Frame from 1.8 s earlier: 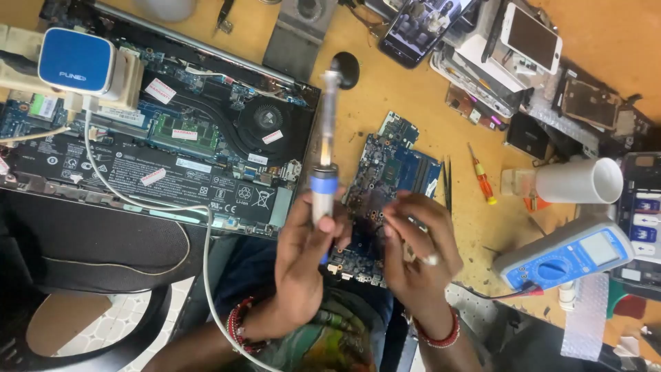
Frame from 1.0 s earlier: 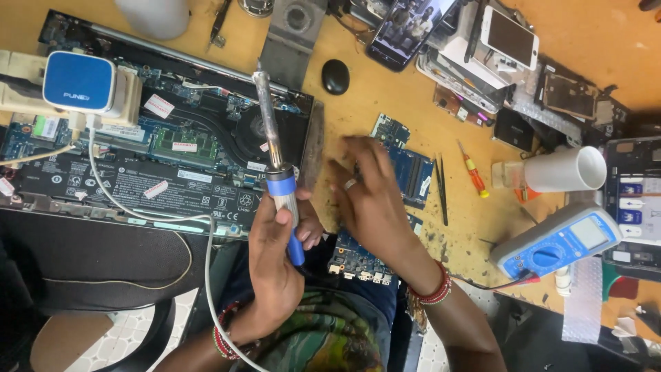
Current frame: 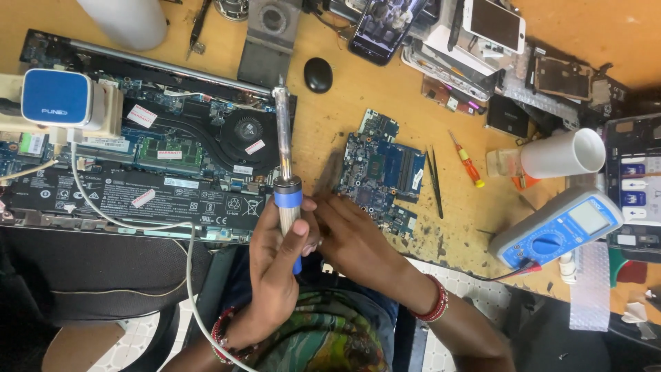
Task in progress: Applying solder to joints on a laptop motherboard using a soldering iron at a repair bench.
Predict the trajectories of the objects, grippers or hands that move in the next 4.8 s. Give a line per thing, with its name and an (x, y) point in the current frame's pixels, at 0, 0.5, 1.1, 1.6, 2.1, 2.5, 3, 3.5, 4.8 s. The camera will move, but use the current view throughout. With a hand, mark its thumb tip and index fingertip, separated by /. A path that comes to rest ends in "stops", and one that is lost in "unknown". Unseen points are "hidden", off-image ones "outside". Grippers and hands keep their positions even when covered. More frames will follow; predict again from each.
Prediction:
soldering iron with blue and grey handle: (287, 184) (278, 190) (317, 193) (321, 192) (321, 191) (335, 201) (340, 212) (337, 221) (337, 215)
flat pinkish-grey file: (326, 186) (421, 161) (394, 138) (388, 132) (445, 155) (442, 165) (436, 176) (434, 154) (447, 174)
left hand: (301, 224)/(314, 208) (288, 226)/(310, 220) (332, 212)/(331, 200) (330, 213)/(339, 204) (331, 214)/(339, 202) (327, 217)/(351, 218) (318, 218)/(338, 230) (315, 218)/(342, 244) (315, 210)/(340, 234)
right hand: (310, 232)/(310, 224) (471, 178)/(494, 175) (409, 182)/(410, 163) (409, 156)/(414, 153) (461, 143)/(462, 142) (439, 167)/(424, 144) (422, 181)/(436, 162) (415, 153)/(419, 140) (435, 172)/(442, 164)

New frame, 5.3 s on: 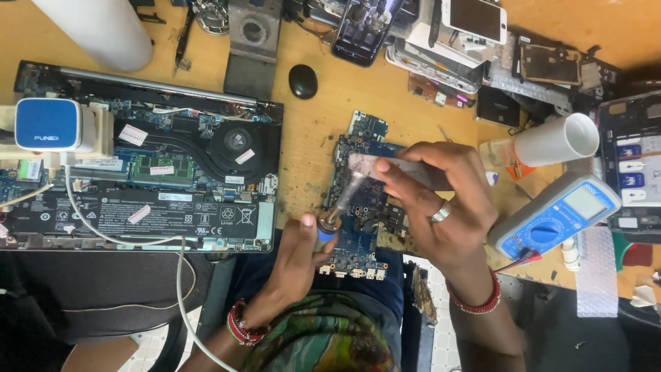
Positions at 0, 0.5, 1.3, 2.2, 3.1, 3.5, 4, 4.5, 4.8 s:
soldering iron with blue and grey handle: (332, 218) (328, 227) (337, 230) (342, 236) (343, 223) (338, 219) (342, 223) stops
flat pinkish-grey file: (405, 172) (418, 162) (405, 174) (406, 180) (421, 188) (435, 184) (423, 185) (430, 189) (422, 186)
left hand: (308, 218)/(342, 236) (307, 221)/(326, 263) (318, 220)/(331, 268) (324, 224)/(334, 270) (327, 229)/(338, 256) (318, 227)/(328, 254) (324, 225)/(345, 256) (319, 222)/(341, 248) (321, 224)/(337, 260)
right hand: (381, 174)/(384, 173) (399, 164)/(398, 156) (378, 176)/(386, 176) (383, 183)/(388, 183) (398, 188)/(405, 189) (423, 187)/(424, 186) (401, 184)/(408, 183) (406, 193)/(415, 192) (398, 190)/(400, 189)

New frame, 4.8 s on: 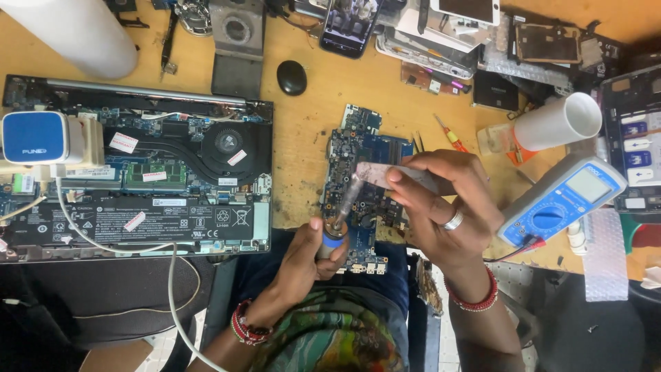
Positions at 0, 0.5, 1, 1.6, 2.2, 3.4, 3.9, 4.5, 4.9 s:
soldering iron with blue and grey handle: (337, 224) (334, 224) (334, 218) (333, 205) (339, 211) (338, 211) (342, 215) (353, 220) (344, 214)
flat pinkish-grey file: (413, 179) (407, 176) (411, 177) (437, 167) (434, 166) (433, 170) (442, 158) (426, 165) (444, 172)
left hand: (316, 221)/(336, 256) (314, 218)/(334, 253) (314, 216)/(341, 240) (319, 221)/(347, 230) (348, 232)/(350, 237) (347, 228)/(350, 216) (348, 235)/(342, 250) (355, 239)/(357, 245) (348, 236)/(343, 248)
right hand: (389, 183)/(391, 182) (384, 180)/(387, 175) (386, 183)/(393, 179) (419, 169)/(424, 163) (418, 165)/(423, 163) (417, 168)/(421, 170) (424, 156)/(428, 153) (412, 163)/(414, 161) (426, 168)/(433, 163)

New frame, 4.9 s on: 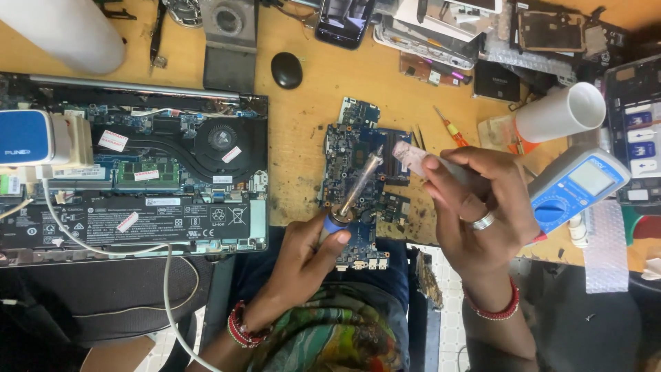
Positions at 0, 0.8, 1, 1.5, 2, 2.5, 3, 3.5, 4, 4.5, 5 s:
soldering iron with blue and grey handle: (342, 213) (338, 211) (342, 211) (347, 214) (341, 214) (348, 217) (348, 217) (349, 216) (350, 218) (352, 226) (353, 227)
flat pinkish-grey file: (444, 170) (443, 177) (437, 184) (441, 170) (444, 179) (439, 171) (440, 182) (451, 166) (443, 183) (444, 167) (444, 174)
left hand: (346, 235)/(341, 247) (345, 230)/(350, 222) (348, 232)/(351, 217) (352, 234)/(356, 226) (348, 233)/(353, 228) (354, 238)/(353, 246) (352, 240)/(352, 248) (353, 235)/(357, 236) (354, 237)/(361, 227) (349, 250)/(346, 265) (349, 250)/(344, 266)
right hand: (426, 166)/(433, 161) (426, 174)/(432, 169) (415, 186)/(429, 173) (426, 166)/(430, 162) (427, 176)/(437, 167) (423, 168)/(430, 160) (422, 180)/(433, 170) (434, 162)/(458, 156) (423, 179)/(434, 173) (428, 160)/(431, 154) (429, 177)/(433, 166)

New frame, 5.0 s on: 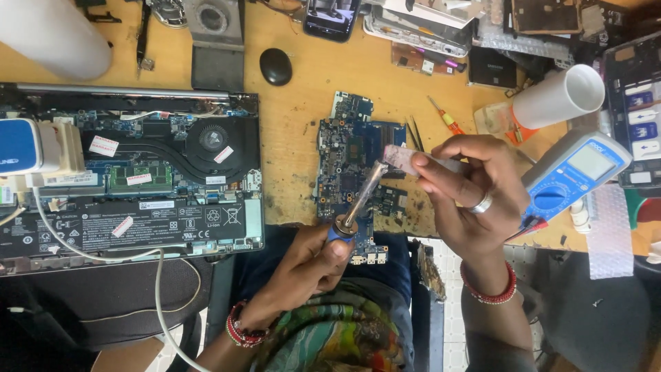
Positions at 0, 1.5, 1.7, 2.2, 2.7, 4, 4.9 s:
flat pinkish-grey file: (434, 165) (430, 167) (431, 166) (447, 172) (437, 169) (449, 177) (424, 174)
left hand: (343, 247)/(340, 263) (342, 247)/(328, 265) (342, 244)/(335, 262) (342, 242)/(352, 249) (343, 242)/(358, 239) (342, 240)/(349, 225) (352, 243)/(342, 257)
right hand: (420, 168)/(422, 158) (415, 167)/(418, 162) (416, 170)/(418, 164) (430, 174)/(435, 168) (426, 170)/(424, 168) (440, 182)/(441, 164) (409, 175)/(413, 169)

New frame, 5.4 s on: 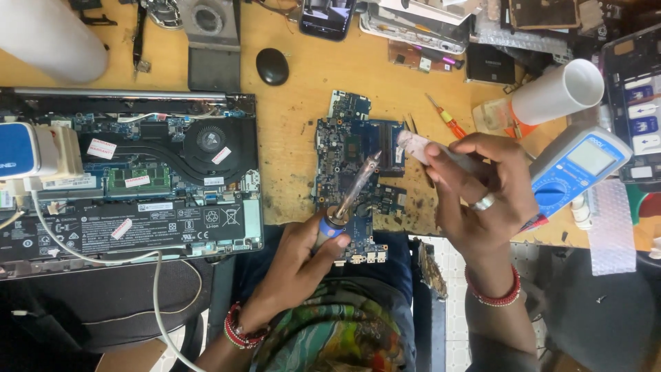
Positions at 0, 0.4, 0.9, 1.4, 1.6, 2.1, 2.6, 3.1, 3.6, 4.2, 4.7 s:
flat pinkish-grey file: (446, 158) (433, 174) (451, 167) (445, 188) (438, 188) (442, 185) (453, 196) (435, 184) (447, 183) (431, 178) (436, 180)
left hand: (348, 236)/(354, 233) (348, 234)/(354, 229) (339, 229)/(339, 222) (338, 227)/(336, 216) (341, 228)/(337, 211) (330, 223)/(330, 212) (326, 215)/(330, 212) (336, 225)/(335, 218) (342, 225)/(340, 220) (353, 233)/(346, 233) (353, 239)/(348, 247)
right hand: (433, 154)/(435, 150) (416, 174)/(424, 167) (437, 165)/(437, 160) (435, 187)/(437, 178) (422, 184)/(429, 176) (433, 184)/(433, 175) (445, 196)/(444, 187) (424, 180)/(426, 173) (435, 183)/(438, 174) (421, 174)/(422, 169) (423, 178)/(428, 169)

